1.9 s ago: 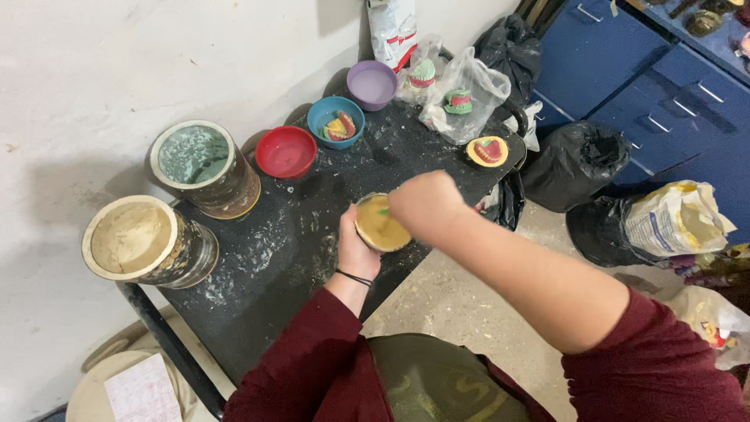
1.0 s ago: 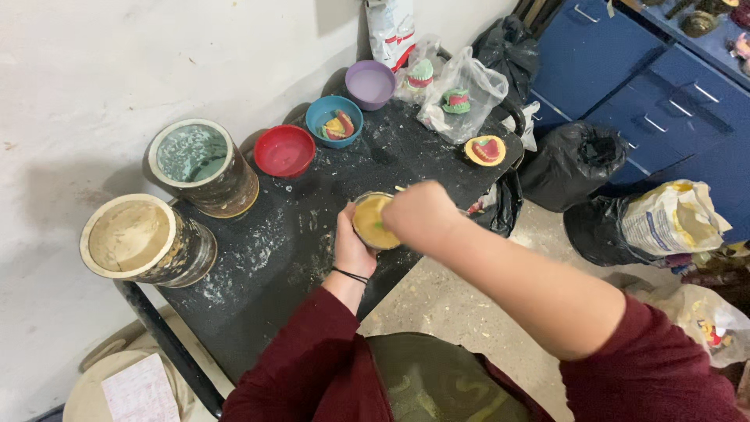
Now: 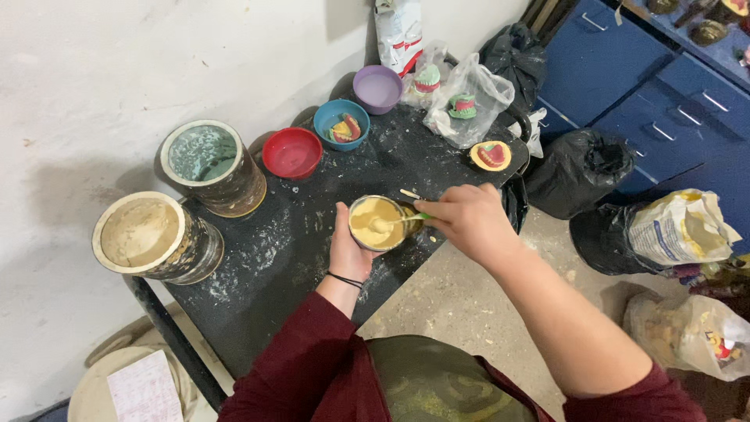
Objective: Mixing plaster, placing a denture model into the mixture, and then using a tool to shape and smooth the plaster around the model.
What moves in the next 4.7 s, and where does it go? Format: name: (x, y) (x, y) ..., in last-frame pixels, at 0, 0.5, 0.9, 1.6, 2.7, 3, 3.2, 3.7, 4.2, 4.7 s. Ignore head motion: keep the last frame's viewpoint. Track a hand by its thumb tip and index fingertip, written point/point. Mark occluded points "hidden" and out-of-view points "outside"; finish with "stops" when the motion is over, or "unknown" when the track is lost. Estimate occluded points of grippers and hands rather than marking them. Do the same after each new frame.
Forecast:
small gray mixing bowl: (377, 224) (374, 223) (379, 224) (386, 227) (394, 236) (393, 228) (398, 225) (377, 214) (383, 216) (379, 209)
green plastic spatula: (421, 217) (448, 224) (422, 234) (399, 214) (374, 220) (401, 198) (395, 194) (396, 228) (395, 212) (406, 202)
left hand: (343, 201)/(369, 203) (340, 201)/(359, 199) (345, 200)/(364, 194) (349, 200)/(375, 205) (357, 200)/(388, 207) (377, 219)/(382, 193) (375, 201)/(388, 194) (354, 203)/(353, 189) (355, 200)/(370, 185) (350, 195)/(361, 181)
right hand: (427, 220)/(421, 207) (475, 224)/(453, 219) (433, 234)/(432, 245) (411, 218)/(395, 206) (381, 208)/(376, 206) (415, 194)/(418, 192) (407, 185)/(407, 184) (393, 228)/(418, 238) (414, 210)/(411, 206) (425, 205)/(430, 211)

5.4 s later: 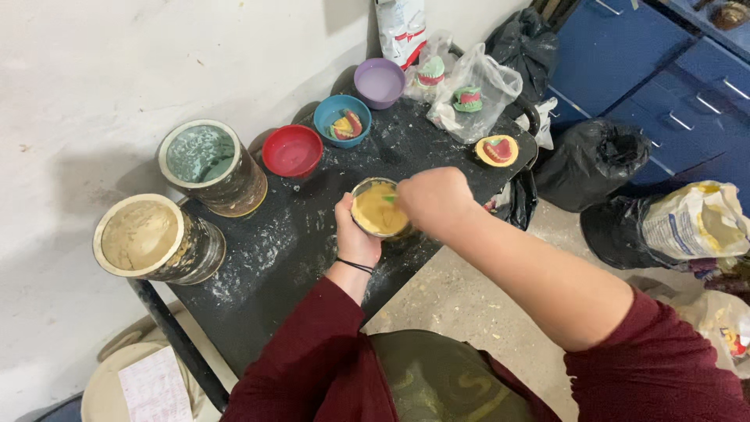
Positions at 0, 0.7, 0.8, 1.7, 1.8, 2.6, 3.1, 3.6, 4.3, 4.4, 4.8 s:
small gray mixing bowl: (381, 207) (386, 211) (387, 209) (376, 211) (379, 210) (387, 208) (386, 201) (397, 200) (372, 190) (373, 189) (396, 194)
green plastic spatula: (394, 198) (414, 204) (418, 205) (458, 216) (450, 200) (404, 214) (407, 192) (419, 197) (429, 213) (431, 214) (410, 176)
left hand: (351, 188)/(371, 185) (351, 189)/(377, 189) (351, 188)/(378, 188) (344, 196)/(357, 188) (346, 191)/(361, 182) (362, 195)/(364, 181) (367, 189)/(376, 167) (403, 193)/(405, 175) (348, 171)/(359, 161) (350, 171)/(358, 161) (385, 178)/(387, 159)
right hand: (418, 200)/(421, 204) (438, 200)/(414, 198) (440, 205)/(415, 201) (463, 212)/(465, 219) (456, 204)/(455, 196) (407, 203)/(428, 220) (424, 187)/(413, 186) (431, 200)/(426, 195) (447, 215)/(438, 211) (448, 215)/(440, 211) (432, 184)/(416, 173)

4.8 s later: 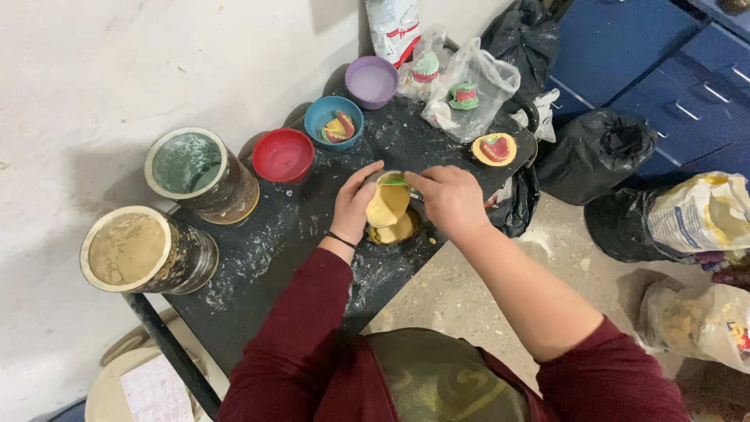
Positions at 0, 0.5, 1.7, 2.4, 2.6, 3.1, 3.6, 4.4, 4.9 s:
small gray mixing bowl: (388, 198) (386, 194) (355, 189) (366, 195) (382, 196) (387, 193) (387, 194) (347, 191) (351, 191)
green plastic spatula: (401, 181) (406, 195) (419, 216) (434, 211) (413, 196) (409, 207) (410, 216) (416, 222) (408, 224)
left hand: (375, 182)/(378, 162) (391, 190)/(383, 171) (324, 174)/(338, 158) (346, 178)/(348, 172) (375, 187)/(372, 165) (389, 183)/(383, 161) (390, 185)/(381, 167) (329, 176)/(321, 170) (331, 177)/(327, 169)
right hand: (424, 188)/(407, 177) (424, 198)/(414, 194) (432, 221)/(417, 216) (459, 218)/(444, 209) (432, 204)/(419, 193) (430, 210)/(419, 206) (411, 233)/(414, 223) (433, 223)/(417, 217) (429, 228)/(411, 220)

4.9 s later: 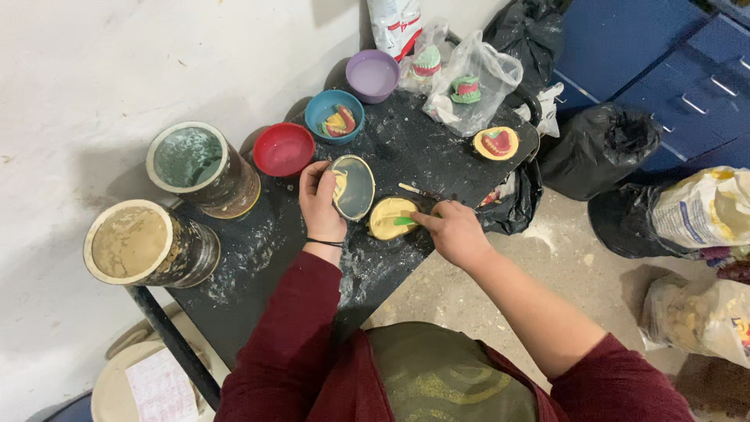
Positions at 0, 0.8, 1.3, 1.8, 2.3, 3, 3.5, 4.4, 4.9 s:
small gray mixing bowl: (352, 188) (359, 189) (380, 195) (384, 199) (386, 209) (386, 206) (398, 216) (390, 197) (393, 197)
green plastic spatula: (409, 220) (424, 209) (417, 201) (420, 211) (431, 189) (408, 212) (398, 188) (409, 204) (407, 195)
left hand: (332, 173)/(327, 165) (339, 174)/(334, 167) (357, 169)/(367, 166) (367, 174)/(374, 175) (367, 174)/(387, 178) (358, 178)/(375, 184) (381, 173)/(399, 191) (375, 185)/(379, 158) (376, 180)/(387, 162)
right hand: (430, 224)/(411, 216) (447, 214)/(429, 208) (433, 214)/(420, 201) (429, 219)/(423, 206) (442, 197)/(439, 183) (412, 215)/(400, 203) (405, 178)/(401, 176) (443, 219)/(423, 203) (433, 225)/(417, 201)

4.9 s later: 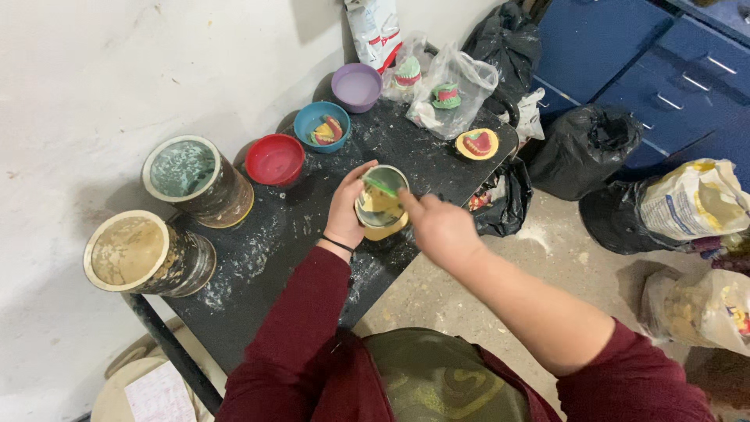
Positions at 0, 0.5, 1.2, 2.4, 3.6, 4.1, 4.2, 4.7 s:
small gray mixing bowl: (381, 196) (380, 197) (377, 193) (337, 200) (369, 207) (373, 201) (369, 199) (346, 193)
green plastic spatula: (393, 192) (397, 202) (389, 206) (403, 216) (414, 210) (408, 192) (397, 209) (391, 220)
left hand: (363, 180)/(373, 164) (362, 179)/(370, 165) (367, 178)/(370, 161) (314, 188)/(315, 176) (352, 181)/(355, 181) (379, 190)/(367, 172) (370, 186)/(361, 171) (337, 180)/(330, 169)
right hand: (419, 219)/(402, 197) (418, 223)/(405, 205) (417, 220)/(400, 204) (420, 222)/(408, 214) (422, 221)/(419, 207) (428, 204)/(419, 189) (408, 230)/(406, 215) (405, 226)/(393, 229)

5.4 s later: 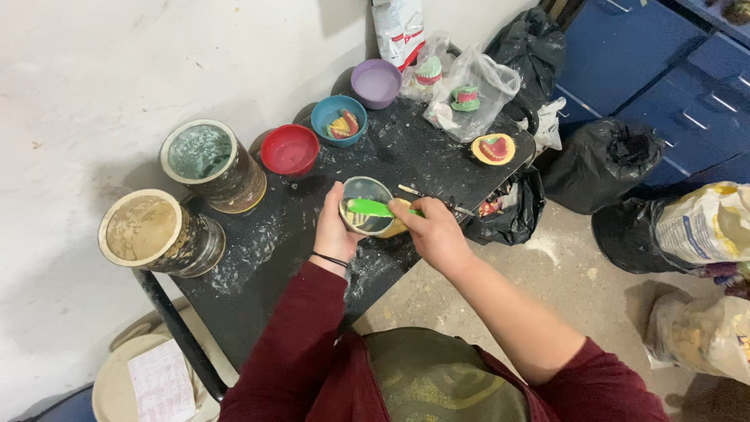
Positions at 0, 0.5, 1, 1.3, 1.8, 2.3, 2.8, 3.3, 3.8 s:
small gray mixing bowl: (367, 205) (355, 215) (305, 217) (300, 207) stops
green plastic spatula: (386, 210) (404, 221) (345, 183) (308, 185) (297, 200) stops
left hand: (343, 181)/(354, 187) (329, 201)/(336, 195) (298, 239)/(281, 219) (294, 227)/(275, 212) (287, 219)/(276, 217) (292, 216)/(282, 214) (286, 248)/(296, 243) (323, 243)/(334, 240) (316, 253)/(327, 250)
right hand: (409, 220)/(395, 208) (402, 240)/(396, 232) (339, 195)/(337, 196) (323, 193)/(317, 182) (309, 231)/(298, 222) (321, 219)/(316, 204) (366, 123)/(353, 107) (333, 130)/(333, 127) (335, 133)/(338, 112)

